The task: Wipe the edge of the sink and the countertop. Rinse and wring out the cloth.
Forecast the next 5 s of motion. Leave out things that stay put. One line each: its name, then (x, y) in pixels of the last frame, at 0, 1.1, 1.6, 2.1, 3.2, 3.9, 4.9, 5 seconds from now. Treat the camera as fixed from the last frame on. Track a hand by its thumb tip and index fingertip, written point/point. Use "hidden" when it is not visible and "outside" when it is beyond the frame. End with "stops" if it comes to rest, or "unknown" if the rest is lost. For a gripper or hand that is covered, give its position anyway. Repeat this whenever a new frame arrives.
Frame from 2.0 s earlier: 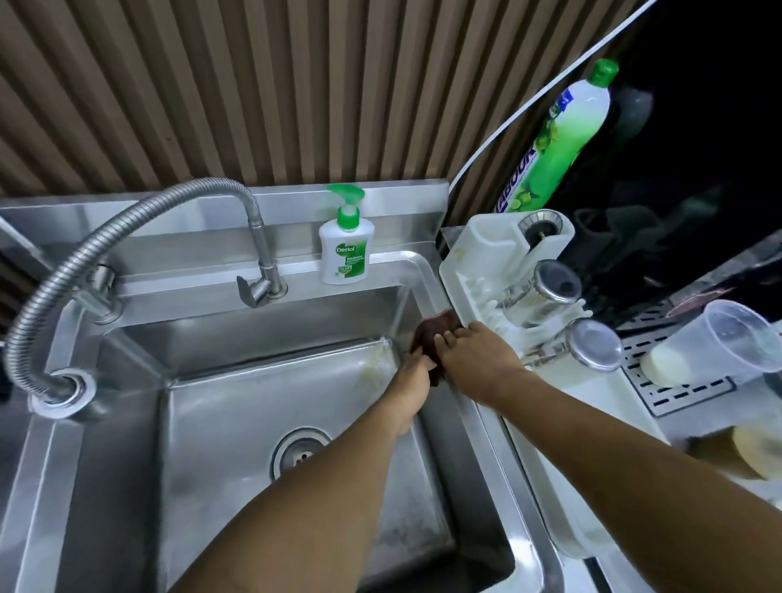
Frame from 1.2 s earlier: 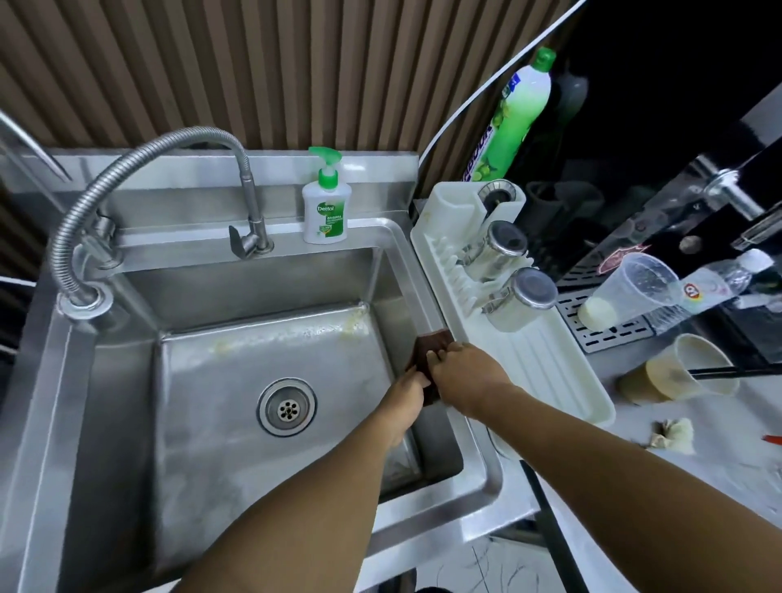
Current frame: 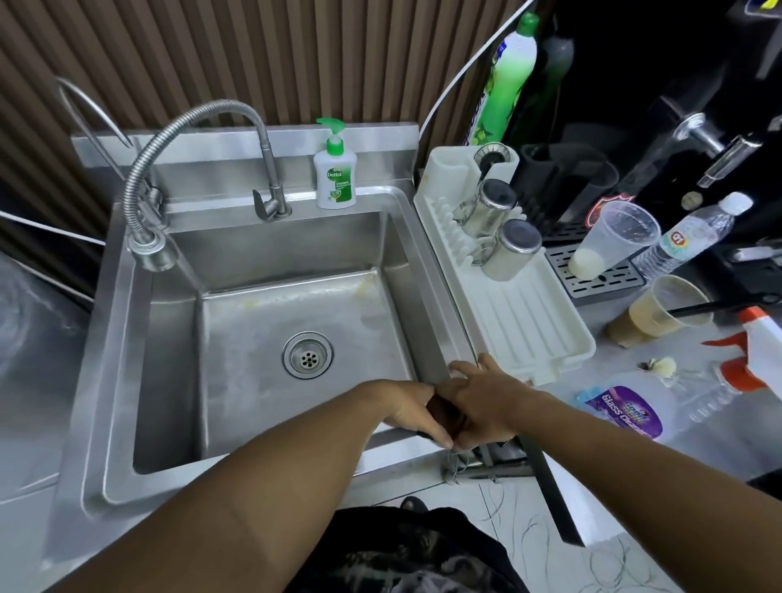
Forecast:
dark brown cloth: (445, 415) (371, 443) (331, 455) (345, 453) (138, 519) (123, 479) (242, 367) (261, 362)
left hand: (452, 450)/(445, 421) (373, 499)/(370, 433) (331, 513)/(336, 450) (352, 516)/(342, 442) (166, 557)/(144, 453) (95, 497)/(106, 458) (159, 346)/(163, 327) (146, 326)/(146, 308)
right hand: (457, 451)/(443, 404) (382, 501)/(372, 438) (338, 519)/(326, 436) (355, 523)/(339, 419) (152, 592)/(146, 481) (143, 474)/(141, 477) (244, 353)/(235, 343) (262, 348)/(251, 340)

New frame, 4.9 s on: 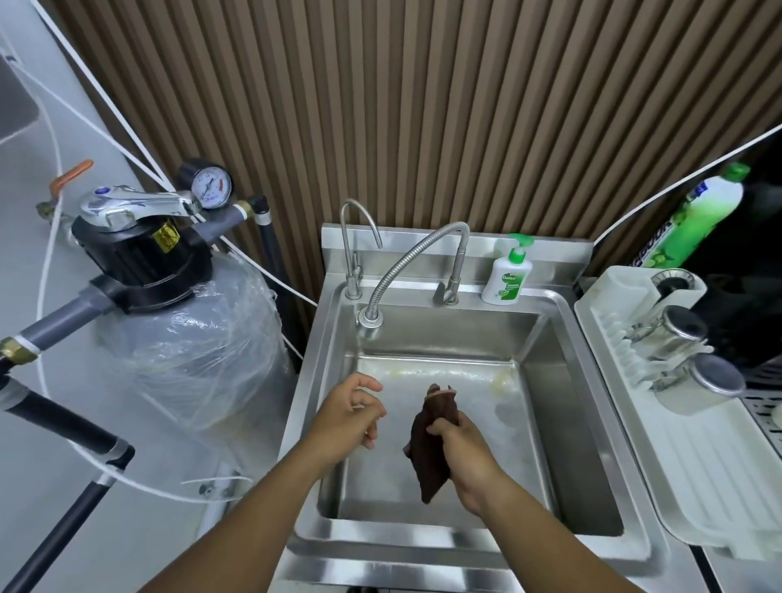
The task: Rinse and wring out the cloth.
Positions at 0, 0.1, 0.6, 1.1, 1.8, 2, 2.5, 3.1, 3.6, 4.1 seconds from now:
dark brown cloth: (430, 444) (445, 444) (486, 442) (491, 447) (480, 444) (483, 445) (490, 449) (467, 422) stops
flexible metal faucet spout: (409, 254) (409, 254) (438, 259) (488, 274) (478, 282) stops
left hand: (374, 409)/(380, 393) (366, 389)/(369, 374) (411, 319)/(407, 330) (496, 338)/(476, 348) (469, 293)/(459, 300) (461, 290)/(444, 300) (428, 287)/(431, 297) (459, 394)/(469, 432) (442, 383)/(450, 384) (459, 375)/(459, 384)
right hand: (435, 431)/(425, 419) (449, 431)/(437, 420) (487, 411)/(481, 412) (496, 420)/(488, 419) (489, 419)/(479, 417) (495, 420)/(484, 416) (500, 425)/(488, 421) (483, 390)/(465, 400) (471, 388)/(470, 384) (461, 370)/(453, 377)

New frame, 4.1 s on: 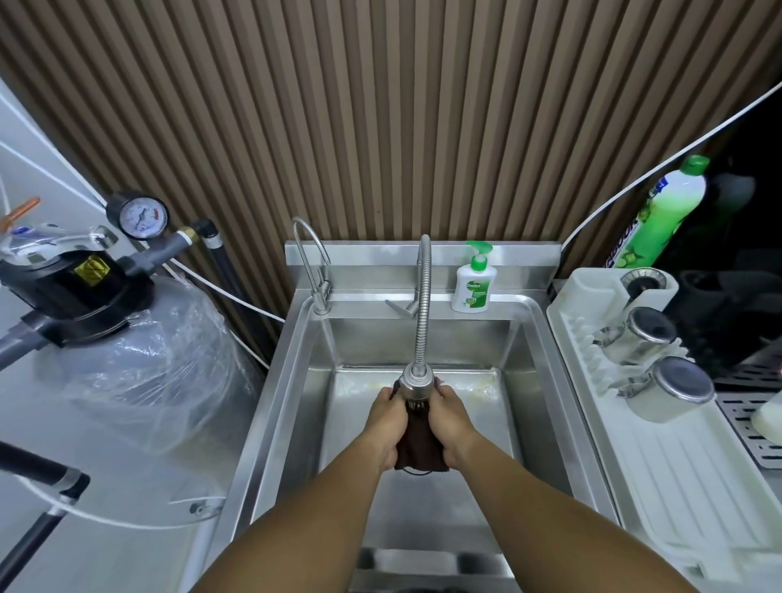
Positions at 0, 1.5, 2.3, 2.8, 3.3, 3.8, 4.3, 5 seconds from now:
dark brown cloth: (419, 440) (420, 417) (419, 436) (416, 436) (418, 446) (414, 442) (415, 436) (416, 445)
left hand: (414, 390)/(416, 398) (408, 402)/(414, 388) (403, 407)/(404, 420) (405, 399)/(412, 402) (419, 399)/(426, 410) (410, 402)/(414, 413) (414, 390)/(419, 400) (422, 399)/(424, 406)
right hand: (415, 385)/(409, 392) (434, 402)/(423, 387) (434, 397)/(420, 424) (414, 402)/(413, 395) (410, 391)/(400, 411) (414, 401)/(400, 413) (418, 387)/(407, 399) (406, 405)/(406, 409)

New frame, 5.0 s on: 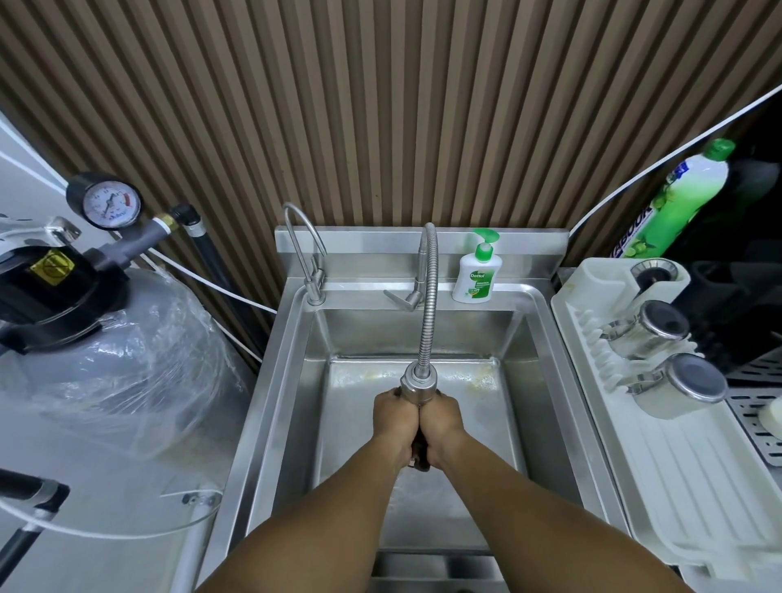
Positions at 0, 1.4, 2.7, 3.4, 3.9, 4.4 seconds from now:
left hand: (425, 398)/(428, 405) (426, 390)/(425, 403) (421, 393)/(421, 409) (388, 333)/(393, 343) (413, 296)/(421, 298) (409, 423)/(408, 411)
right hand: (408, 404)/(409, 408) (404, 385)/(412, 399) (403, 393)/(406, 403) (422, 393)/(405, 407) (424, 394)/(405, 405) (424, 406)/(401, 419)

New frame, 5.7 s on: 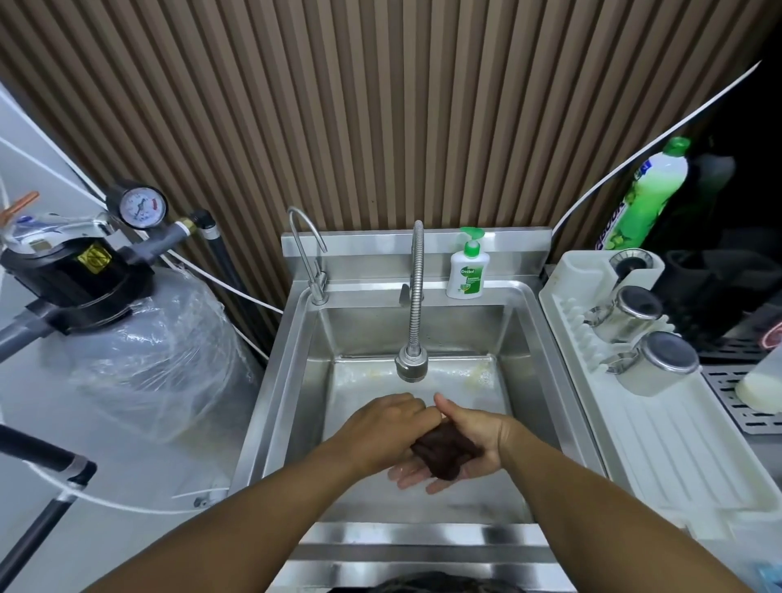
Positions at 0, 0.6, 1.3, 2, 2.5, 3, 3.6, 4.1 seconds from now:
dark brown cloth: (444, 449) (429, 453) (428, 449) (453, 471) (432, 437) (432, 433) (460, 444) (433, 436)
left hand: (413, 441)/(432, 425) (412, 463)/(416, 445) (428, 464)/(421, 462) (413, 450)/(423, 438) (415, 441)/(414, 440) (425, 449)/(421, 450) (416, 449)/(414, 436) (418, 441)/(414, 441)
right hand: (421, 398)/(393, 461) (422, 487)/(423, 470) (454, 478)/(443, 459) (430, 429)/(407, 485) (436, 446)/(444, 448) (444, 430)/(444, 431) (455, 391)/(424, 483) (436, 454)/(445, 454)

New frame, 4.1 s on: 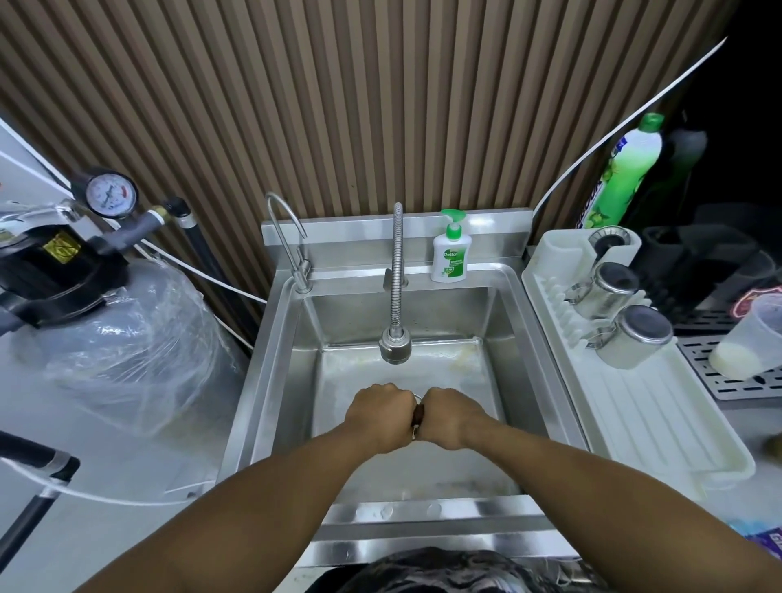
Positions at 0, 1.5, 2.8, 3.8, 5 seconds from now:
dark brown cloth: (418, 416) (419, 415) (437, 393) (430, 417) (441, 404)
left hand: (403, 421)/(399, 421) (402, 421)/(399, 411) (410, 405)/(419, 393) (414, 448)/(416, 432) (431, 385)/(431, 371)
right hand: (421, 433)/(430, 432) (420, 437)/(427, 435) (441, 408)/(434, 405) (450, 446)/(445, 422) (442, 388)/(453, 392)

